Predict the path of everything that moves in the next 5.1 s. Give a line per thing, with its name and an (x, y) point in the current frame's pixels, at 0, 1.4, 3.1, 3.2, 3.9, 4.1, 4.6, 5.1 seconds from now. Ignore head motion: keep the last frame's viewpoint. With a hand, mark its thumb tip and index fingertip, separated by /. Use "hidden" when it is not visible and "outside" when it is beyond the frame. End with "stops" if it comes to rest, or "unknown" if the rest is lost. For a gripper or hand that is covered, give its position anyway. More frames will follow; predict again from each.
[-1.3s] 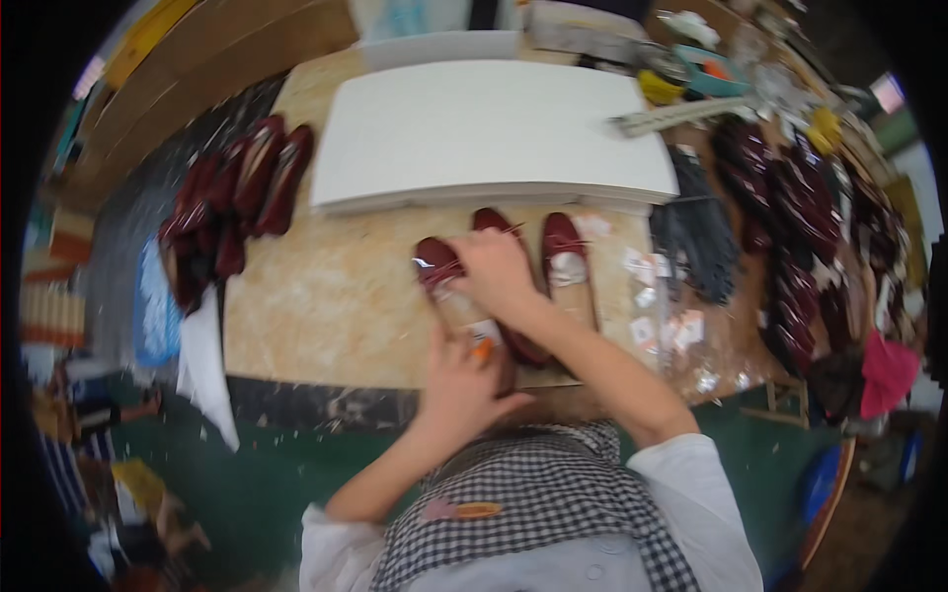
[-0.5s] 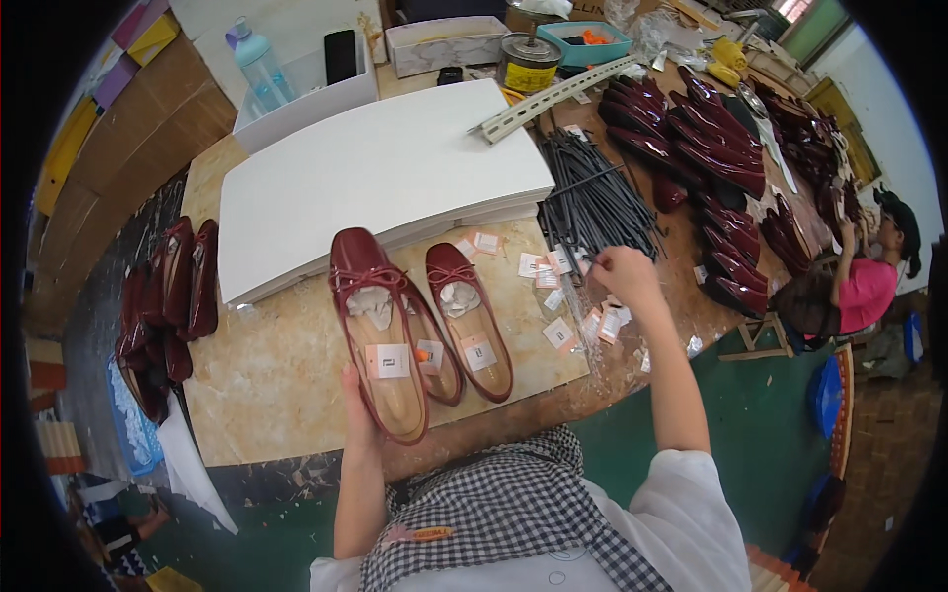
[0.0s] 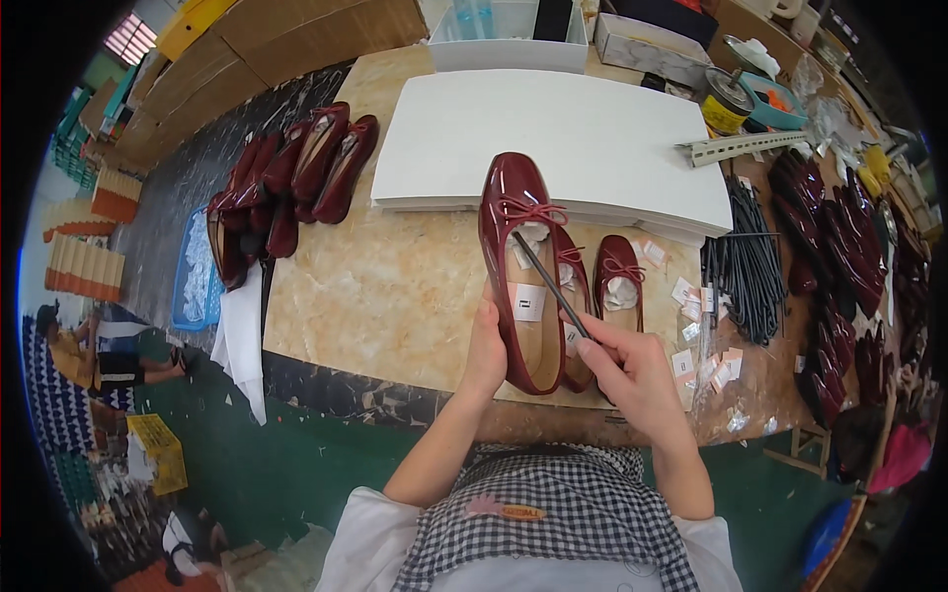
burgundy patent flat shoe: (521, 272) (396, 304) (396, 304) (396, 304) (396, 304) (396, 304) (338, 182) hidden
burgundy patent flat shoe: (572, 306) (554, 293) (467, 299) (467, 299) (467, 299) (467, 299) (384, 192) hidden
burgundy patent flat shoe: (618, 303) (618, 303) (592, 314) (586, 307) (547, 297) (562, 322) (422, 209) hidden
black plastic shoe stick: (552, 287) (384, 315) (384, 315) (384, 315) (384, 315) (384, 315) hidden hidden
black plastic shoe stick: hidden (726, 289) (456, 311) (456, 311) (456, 311) (456, 311) hidden hidden
black plastic shoe stick: hidden hidden (709, 304) (675, 304) (572, 286) (575, 322) hidden hidden
left hand: (482, 293)/(508, 261) (518, 307)/(561, 313) (560, 316)/(596, 316) (553, 311)/(591, 314) (547, 327)/(552, 304) (558, 350)/(547, 320) (366, 245)/(359, 227) (252, 155)/(248, 151)
right hand: (581, 349)/(576, 312) (717, 334)/(725, 302) (713, 339)/(718, 317) (685, 347)/(689, 318) (581, 332)/(587, 300) (594, 357)/(592, 327) (650, 348)/(646, 327) (759, 383)/(770, 363)

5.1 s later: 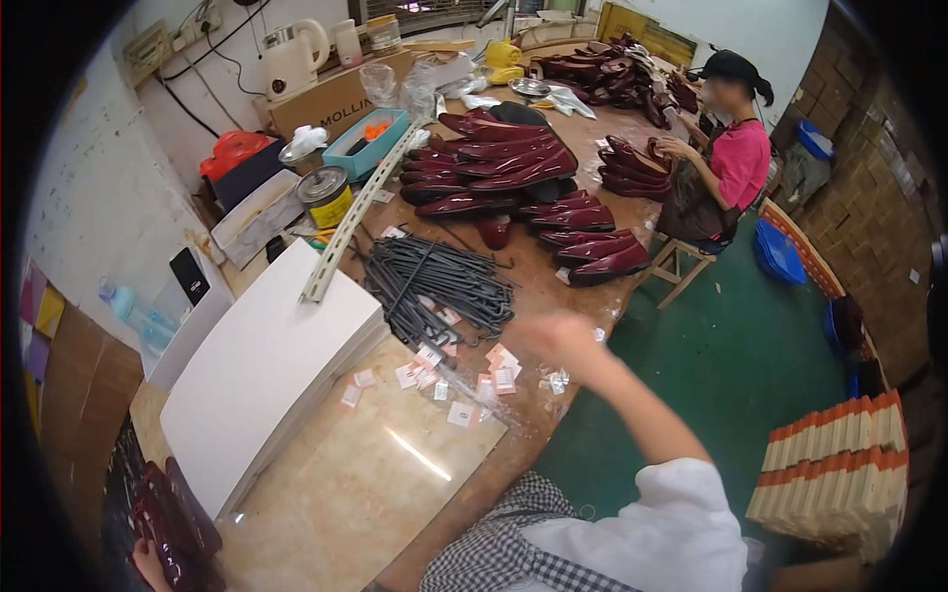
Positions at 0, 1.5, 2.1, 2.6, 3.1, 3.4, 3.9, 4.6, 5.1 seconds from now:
burgundy patent flat shoe: hidden (345, 534) (330, 519) stops
burgundy patent flat shoe: hidden (400, 448) (407, 466) stops
clear plastic tag fastener: hidden hidden hidden hidden hidden hidden (430, 339) (432, 334) (430, 401)
left hand: (146, 543)/(141, 541) (351, 550)/(306, 534) outside (422, 584)/(425, 554) (401, 430)/(393, 419) (405, 402)/(399, 387) (431, 406)/(425, 386) (492, 389)/(488, 387) (420, 413)/(416, 398)
right hand: (534, 339)/(523, 319) (421, 501)/(397, 492) (512, 359)/(506, 349) (510, 376)/(509, 350) (424, 389)/(402, 381) (428, 336)/(426, 332) (428, 324)/(429, 326) (455, 312)/(445, 312) (440, 403)/(441, 398)

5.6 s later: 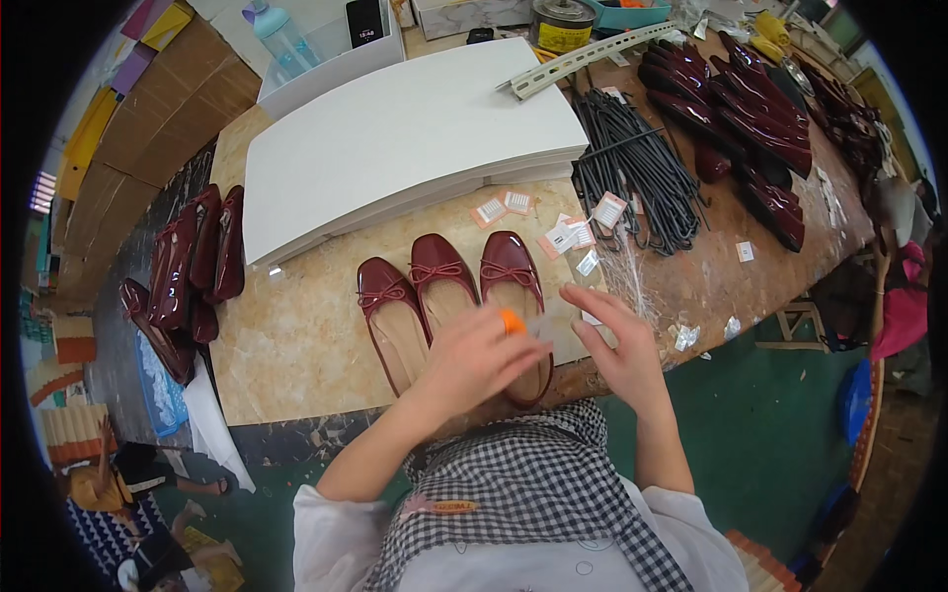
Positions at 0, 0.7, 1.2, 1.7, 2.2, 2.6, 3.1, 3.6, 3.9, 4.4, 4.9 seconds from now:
white and orange paper tag: (539, 326) (532, 347) (531, 351) (532, 351) (533, 351) (531, 353) (503, 331) (507, 331) (499, 328) stops
clear plastic tag fastener: (545, 290) (489, 312) (485, 319) (485, 319) (483, 323) (490, 314) stops
left hand: (535, 361)/(531, 349) (480, 349)/(477, 329) (477, 352)/(475, 332) (478, 355)/(476, 332) (484, 347)/(478, 326) (482, 327)/(474, 329) (468, 304)/(475, 327) (480, 306)/(486, 300) (483, 311)/(484, 309) (482, 312)/(479, 314) (487, 306)/(484, 311)
right hand: (562, 340)/(557, 316) (507, 304)/(501, 297) (506, 314)/(494, 306) (508, 318)/(495, 308) (500, 322)/(496, 317) (507, 329)/(503, 319) (501, 333)/(509, 316) (507, 320)/(503, 314) (507, 314)/(504, 308) stops

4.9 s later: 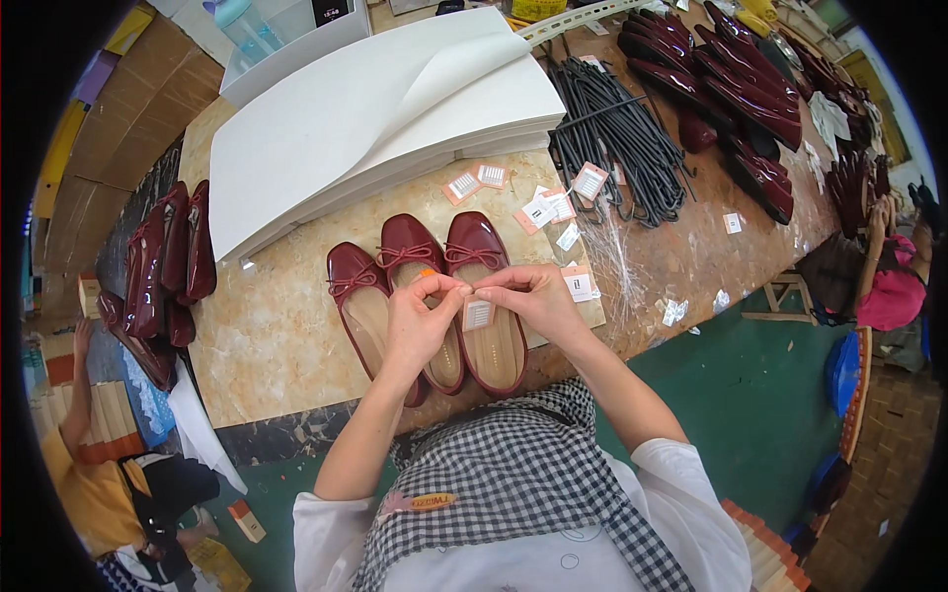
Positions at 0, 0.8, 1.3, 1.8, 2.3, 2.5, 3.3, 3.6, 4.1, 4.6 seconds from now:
white and orange paper tag: (478, 312) (489, 297) (488, 289) stops
white and orange paper tag: hidden hidden (598, 274) (591, 285) (516, 264) (511, 273) hidden hidden hidden hidden
clear plastic tag fastener: hidden hidden (637, 223) (645, 246) (507, 276) (498, 287) (454, 329) (425, 308) (411, 299) (411, 300)
left hand: (464, 286)/(462, 292) (489, 287)/(479, 269) (590, 285)/(582, 277) (601, 267)/(597, 263) (498, 286)/(490, 266) (488, 292)/(485, 272) (448, 336)/(436, 328) (419, 331)/(413, 316) (409, 335)/(405, 325) (410, 335)/(406, 325)
right hand: (484, 290)/(480, 285) (570, 254)/(568, 248) (651, 210)/(644, 204) (659, 245)/(654, 236) (515, 288)/(521, 281) (508, 295)/(513, 287) (466, 340)/(448, 316) (439, 293)/(431, 285) (429, 281)/(426, 278) (432, 283)/(431, 281)

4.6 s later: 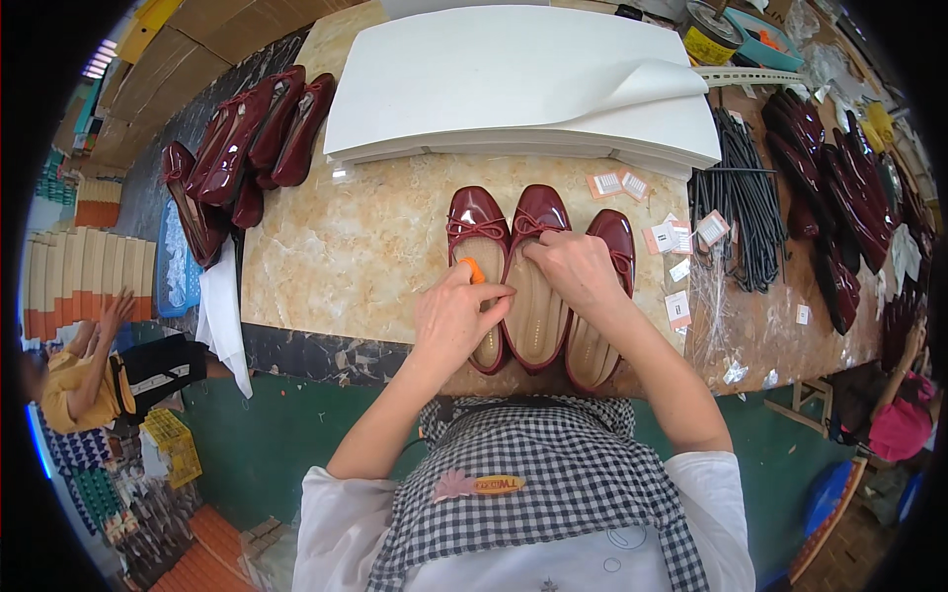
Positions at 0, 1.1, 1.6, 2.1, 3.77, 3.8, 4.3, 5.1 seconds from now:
white and orange paper tag: hidden (535, 269) (542, 282) (549, 295) (539, 266) stops
white and orange paper tag: hidden hidden hidden hidden hidden hidden (711, 228) (687, 311)
clear plastic tag fastener: hidden hidden hidden hidden (786, 272) (780, 275) (756, 294) (714, 283)
left hand: (507, 302)/(504, 292) (509, 265)/(509, 279) (512, 253)/(522, 268) (520, 264)/(525, 256) (700, 329)/(706, 312) (708, 316)/(711, 301) (704, 237)/(712, 221) (687, 305)/(680, 297)
right hand: (543, 262)/(542, 259) (548, 290)/(536, 271) (560, 273)/(545, 258) (547, 280)/(541, 272) (788, 274)/(786, 266) (781, 279)/(780, 271) (784, 297)/(776, 285) (712, 301)/(708, 291)

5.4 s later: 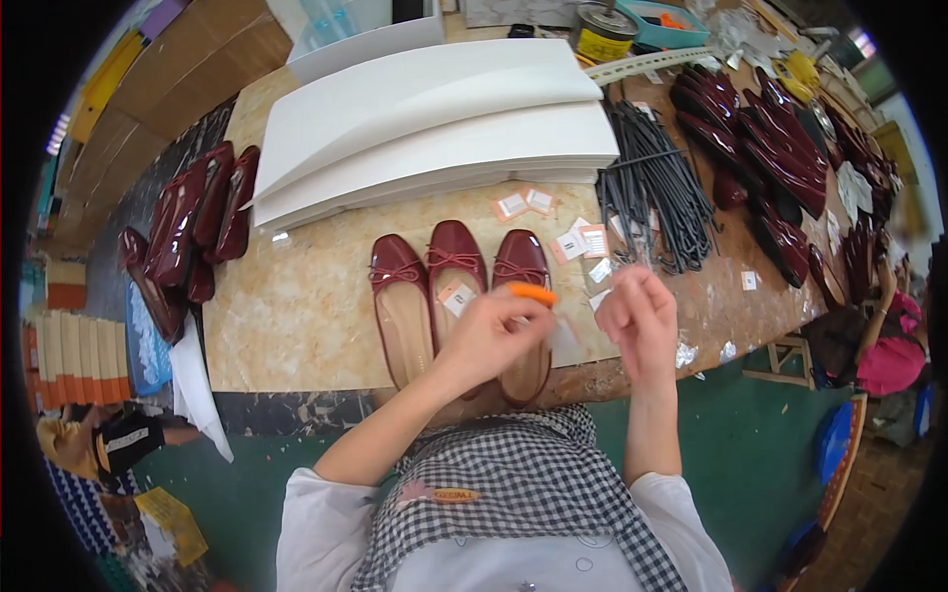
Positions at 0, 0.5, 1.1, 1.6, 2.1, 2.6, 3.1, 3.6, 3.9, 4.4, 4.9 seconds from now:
white and orange paper tag: (563, 336) (475, 306) hidden hidden hidden hidden hidden (423, 322) (417, 326) (407, 320) (406, 323)
clear plastic tag fastener: (615, 275) (475, 313) (427, 341) (396, 314) (399, 318) (403, 319) (391, 306) (397, 309) (395, 315) (380, 309) (380, 308)
left hand: (543, 320)/(546, 310) (460, 318)/(462, 301) (421, 350)/(413, 335) (395, 339)/(391, 328) (396, 337)/(391, 329) (407, 331)/(395, 328) (384, 321)/(388, 328) (385, 311)/(388, 299) (389, 319)/(393, 314) (373, 313)/(376, 312) (377, 310)/(378, 307)
right hand: (614, 290)/(601, 289) (485, 320)/(485, 312) (445, 349)/(428, 326) (418, 301)/(413, 297) (416, 308)/(411, 306) (410, 316)/(408, 311) (410, 312)/(409, 303) (413, 313)/(405, 306) (406, 309)/(409, 304) (387, 313)/(393, 304) (387, 315)/(393, 303)

